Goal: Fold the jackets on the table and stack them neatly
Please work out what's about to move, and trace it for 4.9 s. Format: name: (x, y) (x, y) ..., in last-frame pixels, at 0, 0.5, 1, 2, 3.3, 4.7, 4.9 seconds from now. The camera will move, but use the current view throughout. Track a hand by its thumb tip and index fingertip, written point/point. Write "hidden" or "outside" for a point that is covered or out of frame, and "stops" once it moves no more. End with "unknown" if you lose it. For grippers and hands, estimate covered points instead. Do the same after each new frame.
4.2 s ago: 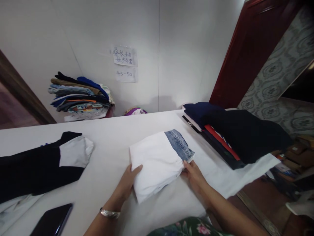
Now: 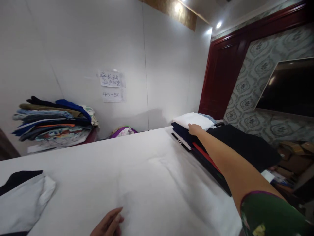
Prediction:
white zip jacket with black sleeves: (22, 200) (22, 200) (22, 200) outside (102, 233) (152, 201) (148, 204)
right hand: (190, 130)/(190, 127) (173, 156)/(172, 153) (148, 218)/(142, 208) (148, 216)/(142, 207) unknown

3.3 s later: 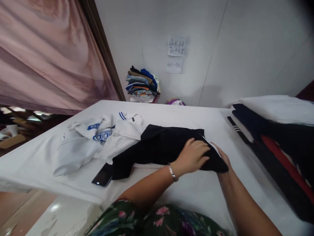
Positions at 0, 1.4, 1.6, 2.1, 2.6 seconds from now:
white zip jacket with black sleeves: (169, 147) (198, 152) (194, 153) (192, 155) (189, 154)
left hand: (208, 158)/(210, 151) (168, 145)/(170, 141) (155, 143)/(152, 134) (148, 129)/(148, 131) (126, 129)/(123, 126)

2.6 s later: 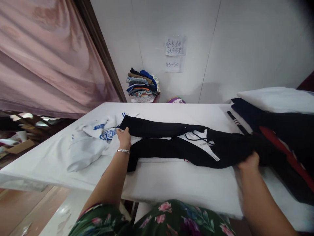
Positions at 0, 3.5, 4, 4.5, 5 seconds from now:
white zip jacket with black sleeves: (189, 146) (209, 139) (199, 141) (191, 143) (186, 145)
left hand: (129, 127)/(127, 124) (174, 111)/(178, 111) unknown

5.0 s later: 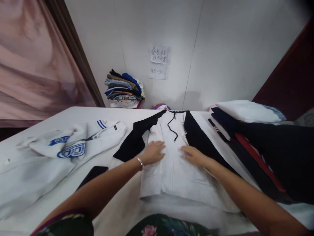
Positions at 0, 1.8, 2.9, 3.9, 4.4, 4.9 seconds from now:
white zip jacket with black sleeves: (174, 156) (174, 158) (171, 155) (174, 162) (169, 163) (173, 163)
left hand: (163, 153)/(166, 146) (125, 159)/(122, 161) unknown
right hand: (184, 155)/(180, 149) (226, 175)/(220, 171) (140, 194)/(139, 177) (137, 196)/(129, 180) (201, 163)/(198, 156) (235, 158)/(233, 161)

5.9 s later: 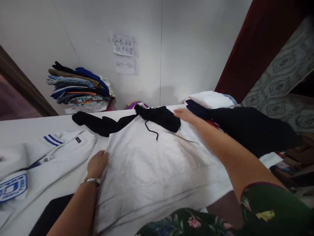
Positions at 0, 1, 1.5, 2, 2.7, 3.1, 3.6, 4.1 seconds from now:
white zip jacket with black sleeves: (159, 161) (160, 160) (162, 158) (164, 162) (161, 159) (158, 157) (161, 156) (175, 159)

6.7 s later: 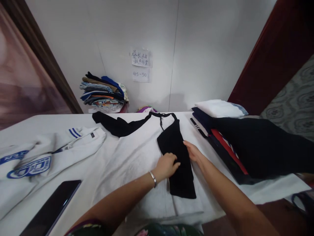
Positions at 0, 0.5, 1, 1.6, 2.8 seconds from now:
left hand: (180, 163)/(177, 162) (179, 175)/(177, 177) (182, 178)/(179, 178) (166, 139)/(166, 139) (160, 140)/(159, 140)

